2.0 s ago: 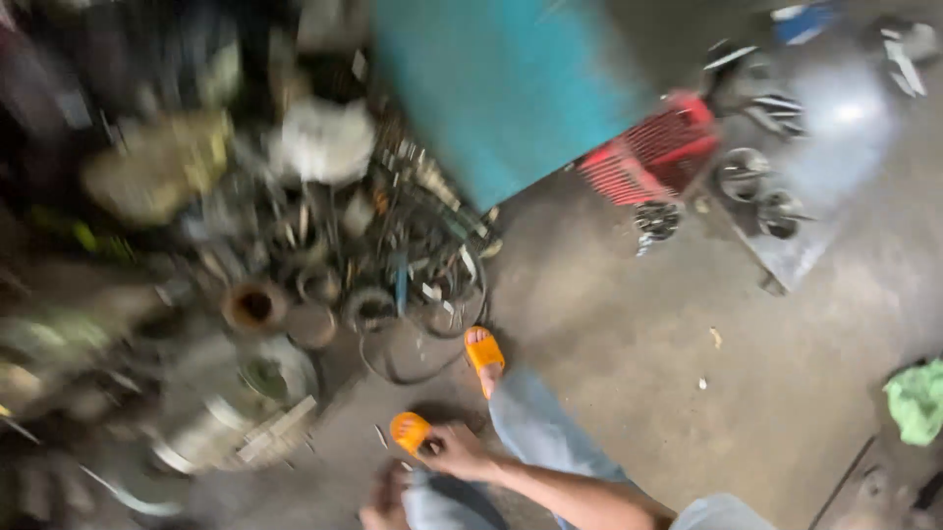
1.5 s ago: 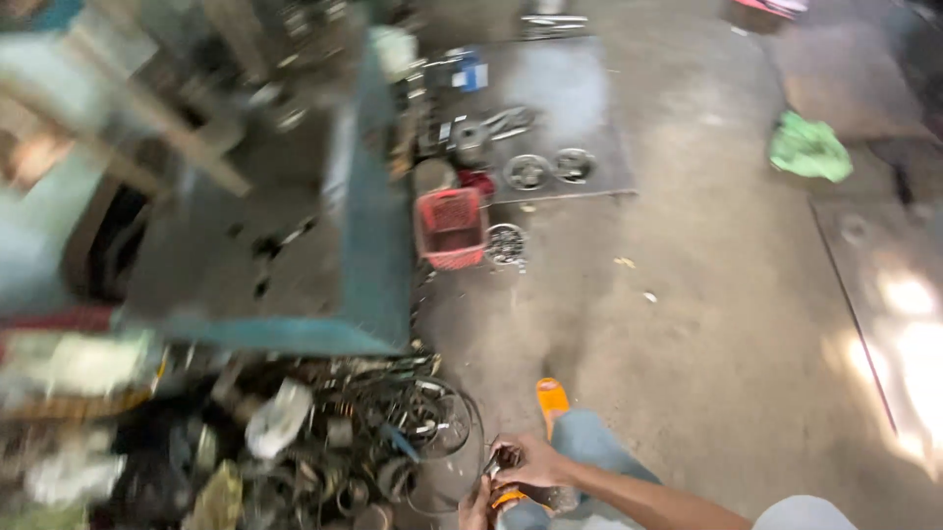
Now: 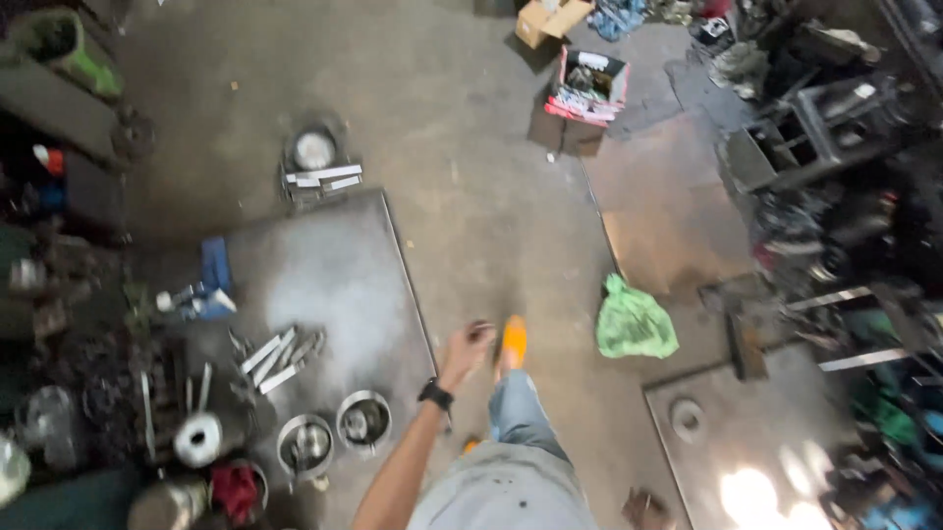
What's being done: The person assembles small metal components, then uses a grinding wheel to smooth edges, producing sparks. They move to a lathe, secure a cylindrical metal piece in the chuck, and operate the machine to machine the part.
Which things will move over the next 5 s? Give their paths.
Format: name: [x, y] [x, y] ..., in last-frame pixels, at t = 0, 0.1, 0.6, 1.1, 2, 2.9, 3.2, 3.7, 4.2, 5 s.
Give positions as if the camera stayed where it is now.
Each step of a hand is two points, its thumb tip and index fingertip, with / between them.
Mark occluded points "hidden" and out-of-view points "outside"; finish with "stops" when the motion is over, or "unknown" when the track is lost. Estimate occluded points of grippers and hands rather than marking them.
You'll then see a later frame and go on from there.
small cylindrical metal piece: [480, 330] [494, 276] [388, 29] outside outside outside outside outside outside outside
left hand: [491, 335]/[490, 327] [508, 274]/[510, 272] [374, 35]/[390, 42] outside outside outside outside outside outside outside
right hand: [636, 448]/[627, 470] [619, 373]/[623, 380] [383, 25]/[375, 15] outside outside outside outside outside outside outside

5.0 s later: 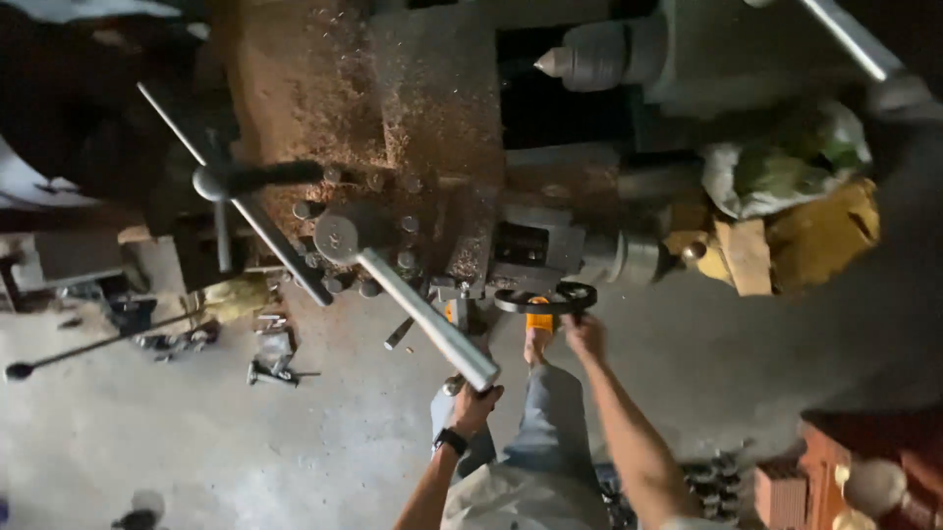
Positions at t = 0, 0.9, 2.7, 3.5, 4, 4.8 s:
small cylindrical metal piece: [454, 386] [473, 405] [427, 422] [343, 387] [240, 303] [301, 278]
T-handle chuck key: hidden hidden hidden [284, 223] [89, 317] outside
black carriage handwheel: [545, 297] [585, 306] [645, 295] stops
lathe carriage with tool post and crank: [376, 221] [426, 231] [546, 188] stops
left hand: [500, 392]/[489, 395] [504, 420]/[488, 415] [445, 421]/[439, 409] [251, 214]/[276, 243] [86, 303]/[73, 314] outside
right hand: [558, 321]/[565, 331] [546, 324]/[552, 336] [693, 362]/[684, 361] [352, 366]/[342, 393] [234, 286]/[244, 308] [299, 261]/[299, 284]

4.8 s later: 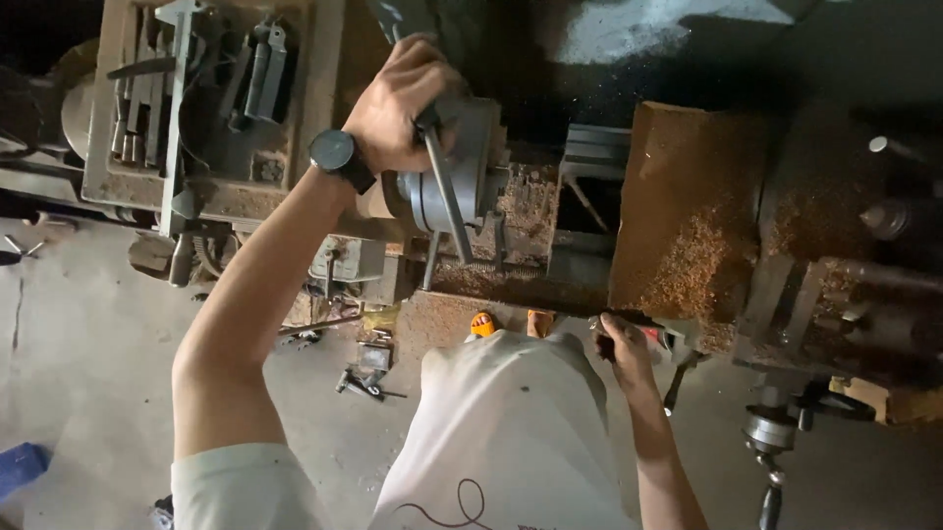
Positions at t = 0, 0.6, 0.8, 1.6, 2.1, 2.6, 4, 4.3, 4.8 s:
small cylindrical metal piece: [601, 330] [561, 329] [569, 322] [527, 201] [497, 180] [494, 180] hidden hidden hidden
T-handle chuck key: [429, 130] [411, 111] [408, 113] [427, 124] [436, 128] [395, 111] [421, 96] [490, 344] hidden
left hand: [441, 134]/[450, 94] [321, 130]/[306, 97] [459, 231]/[466, 148] [504, 84]/[531, 32] [406, 304]/[406, 275] [298, 113]/[307, 110] [426, 123]/[399, 121] [457, 350]/[459, 319] [459, 257]/[453, 256]
right hand: [602, 315]/[598, 335] [561, 314]/[559, 337] [564, 302]/[561, 323] [527, 193]/[527, 188] [503, 175]/[500, 172] [496, 177]/[492, 177] [517, 139]/[527, 106] [593, 340]/[590, 341] [635, 371]/[641, 395]

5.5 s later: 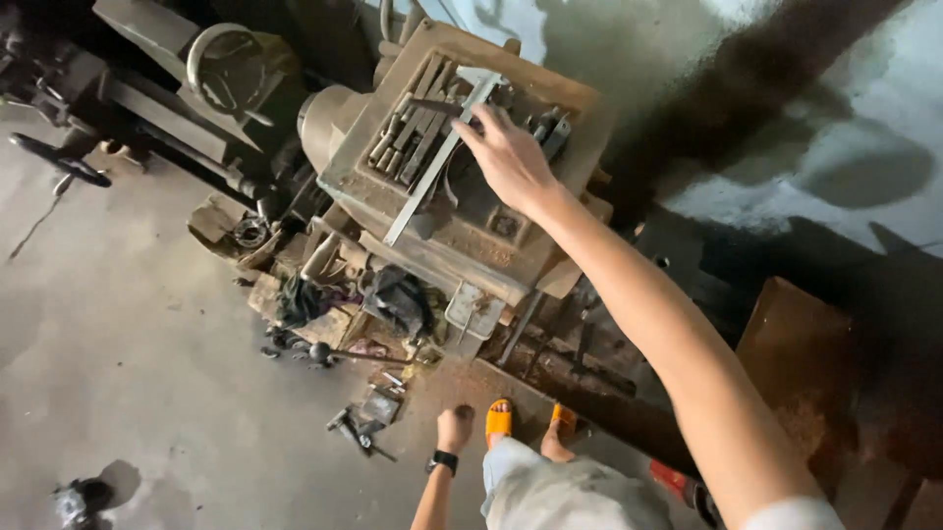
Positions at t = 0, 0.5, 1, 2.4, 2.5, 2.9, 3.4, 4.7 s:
strip of emery cloth: [451, 169] [675, 179] [739, 378] [677, 317] [676, 317] [674, 318] [684, 313] [716, 366]
left hand: [473, 411]/[477, 412] [460, 329]/[457, 330] [593, 399]/[583, 407] [677, 324]/[686, 322] [674, 324]/[682, 322] [667, 324]/[677, 320] [675, 358]/[666, 352] [491, 353]/[489, 334]
right hand: [490, 144]/[476, 136] [716, 179]/[724, 178] [750, 365]/[757, 357] [684, 314]/[688, 300] [686, 314]/[690, 301] [690, 315]/[697, 309] [689, 317]/[692, 314] [711, 367]/[719, 365]

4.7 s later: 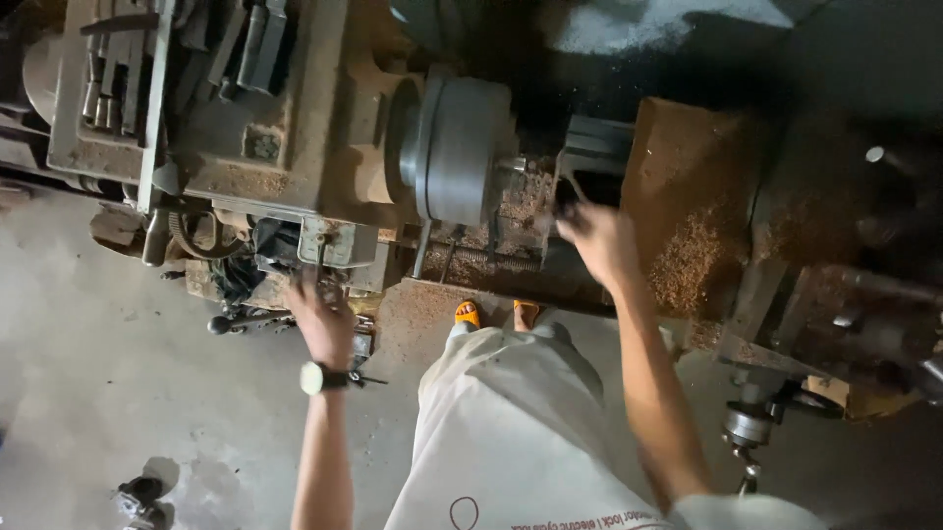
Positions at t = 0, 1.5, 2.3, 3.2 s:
T-handle chuck key: [448, 256] [428, 265] [409, 316] [454, 221]
strip of emery cloth: [558, 224] [181, 107] stops
left hand: [337, 282]/[325, 264] [441, 284]/[439, 280] [420, 310]/[415, 313] [430, 199]/[442, 185]
right hand: [552, 227]/[562, 222] [617, 477]/[624, 473] [590, 369]/[590, 364] [577, 325]/[578, 316]

